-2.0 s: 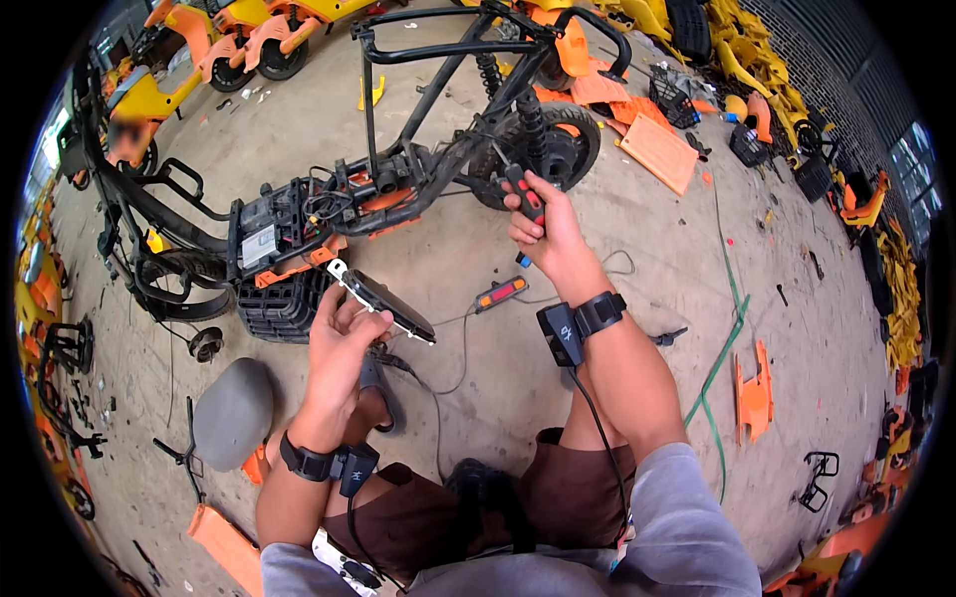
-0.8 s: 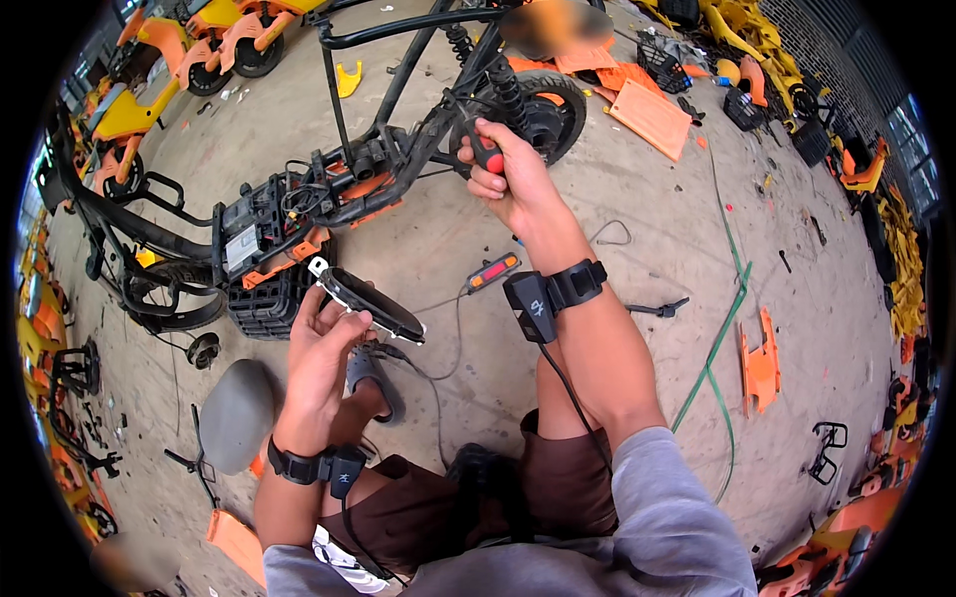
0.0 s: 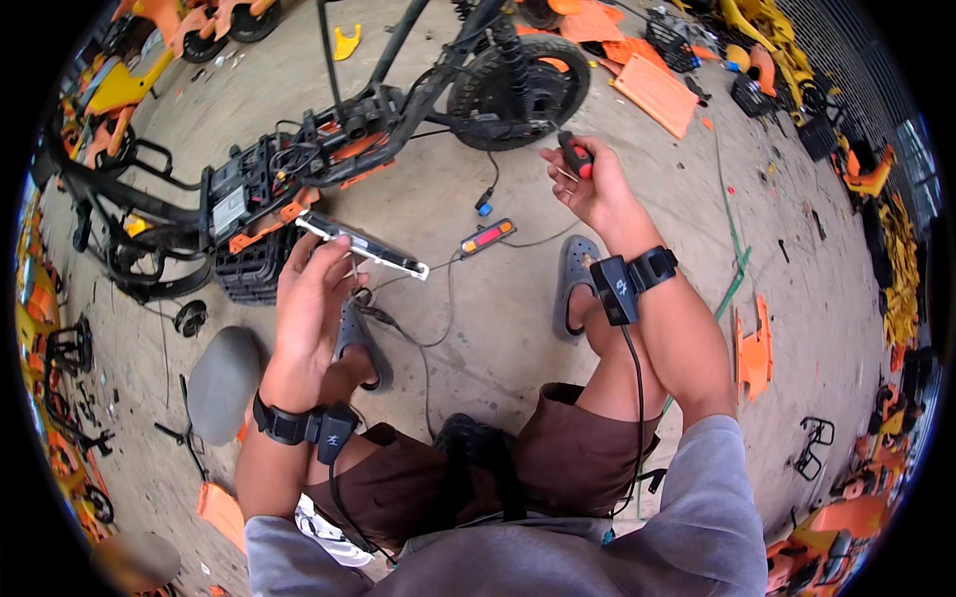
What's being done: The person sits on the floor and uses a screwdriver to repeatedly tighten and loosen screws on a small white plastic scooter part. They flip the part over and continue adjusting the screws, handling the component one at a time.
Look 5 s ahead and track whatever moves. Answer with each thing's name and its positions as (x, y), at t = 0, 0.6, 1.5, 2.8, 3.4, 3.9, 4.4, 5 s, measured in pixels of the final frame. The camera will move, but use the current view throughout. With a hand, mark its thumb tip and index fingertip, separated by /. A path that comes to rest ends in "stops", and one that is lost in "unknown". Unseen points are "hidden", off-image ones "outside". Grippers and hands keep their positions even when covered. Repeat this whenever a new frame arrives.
black and white oval scooter display panel: (363, 245) (436, 215) (365, 231) (350, 238) (348, 247) (350, 252) stops
screwdriver with black and red handle: (566, 142) (636, 166) (509, 179) (463, 244) (465, 246) (461, 238) stops
left hand: (336, 242)/(341, 231) (401, 186)/(415, 197) (322, 198)/(375, 184) (318, 199)/(354, 205) (329, 201)/(346, 206) (333, 207)/(349, 219) stops
right hand: (576, 138)/(571, 152) (642, 155)/(627, 156) (527, 191)/(512, 180) (517, 252)/(507, 224) (517, 251)/(507, 211) (534, 194)/(522, 164) (536, 200)/(528, 159) (539, 195)/(531, 159)

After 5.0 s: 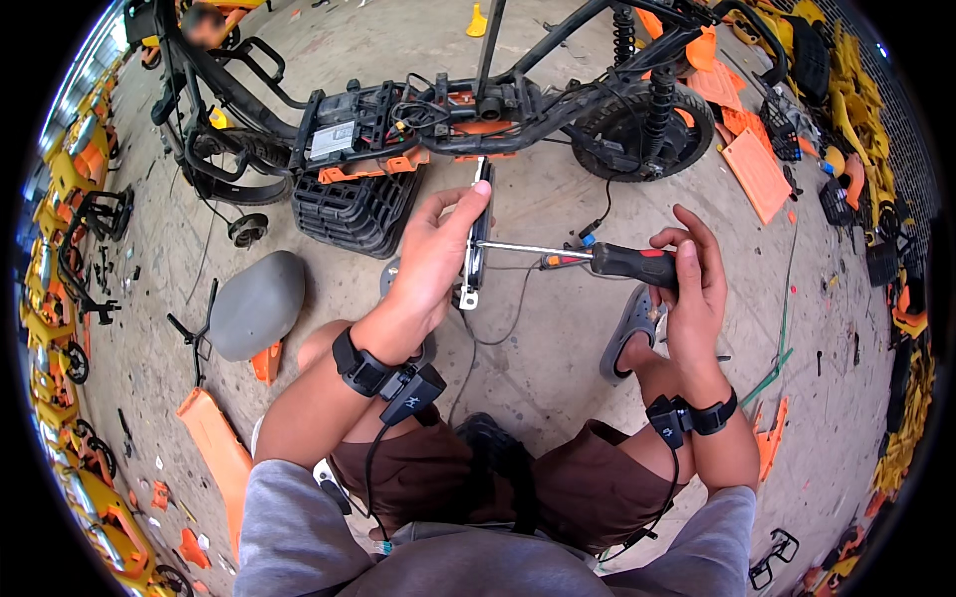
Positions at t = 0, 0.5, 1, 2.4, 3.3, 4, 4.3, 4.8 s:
black and white oval scooter display panel: (476, 234) (474, 233) (473, 232) (482, 230) (458, 231) (440, 224) (436, 229) (457, 220)
screwdriver with black and red handle: (593, 258) (591, 253) (591, 256) (600, 253) (581, 249) (561, 250) (554, 253) (573, 251)
left hand: (480, 184)/(481, 199) (476, 183)/(480, 198) (477, 186)/(480, 200) (490, 184)/(482, 198) (453, 178)/(466, 201) (433, 179)/(442, 194) (435, 182)/(443, 194) (465, 185)/(456, 187)
right hand: (676, 248)/(673, 211) (676, 252)/(676, 209) (673, 259)/(678, 206) (685, 243)/(672, 209) (644, 258)/(647, 219) (642, 245)/(634, 214) (632, 252)/(623, 224) (647, 249)/(637, 217)

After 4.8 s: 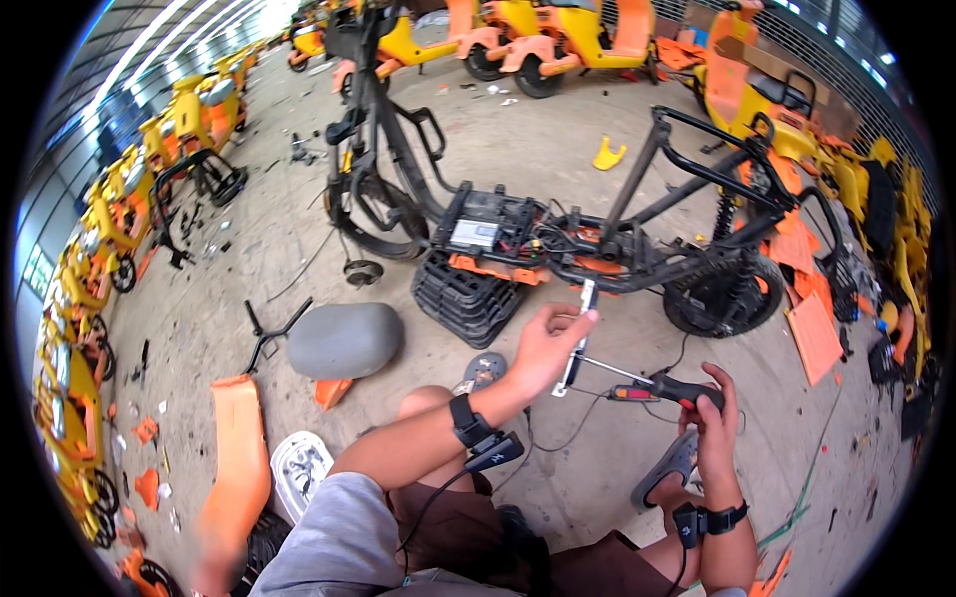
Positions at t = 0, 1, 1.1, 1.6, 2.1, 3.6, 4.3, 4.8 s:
black and white oval scooter display panel: (577, 339) (562, 329) (559, 327) (558, 329) (576, 348) (570, 346) (579, 351) (590, 345)
screwdriver with black and red handle: (654, 384) (632, 393) (632, 391) (630, 396) (654, 399) (650, 388) (654, 397) (677, 399)
left hand: (593, 315)/(581, 313) (574, 317)/(565, 302) (566, 314)/(558, 301) (570, 315)/(561, 300) (591, 313)/(586, 317) (587, 317)/(576, 319) (602, 328)/(583, 322) (591, 322)/(597, 318)
right hand: (708, 390)/(706, 366) (679, 393)/(660, 403) (675, 396)/(662, 398) (666, 407)/(659, 405) (676, 420)/(699, 381) (689, 402)/(705, 372) (715, 378)/(701, 374) (742, 384)/(724, 385)

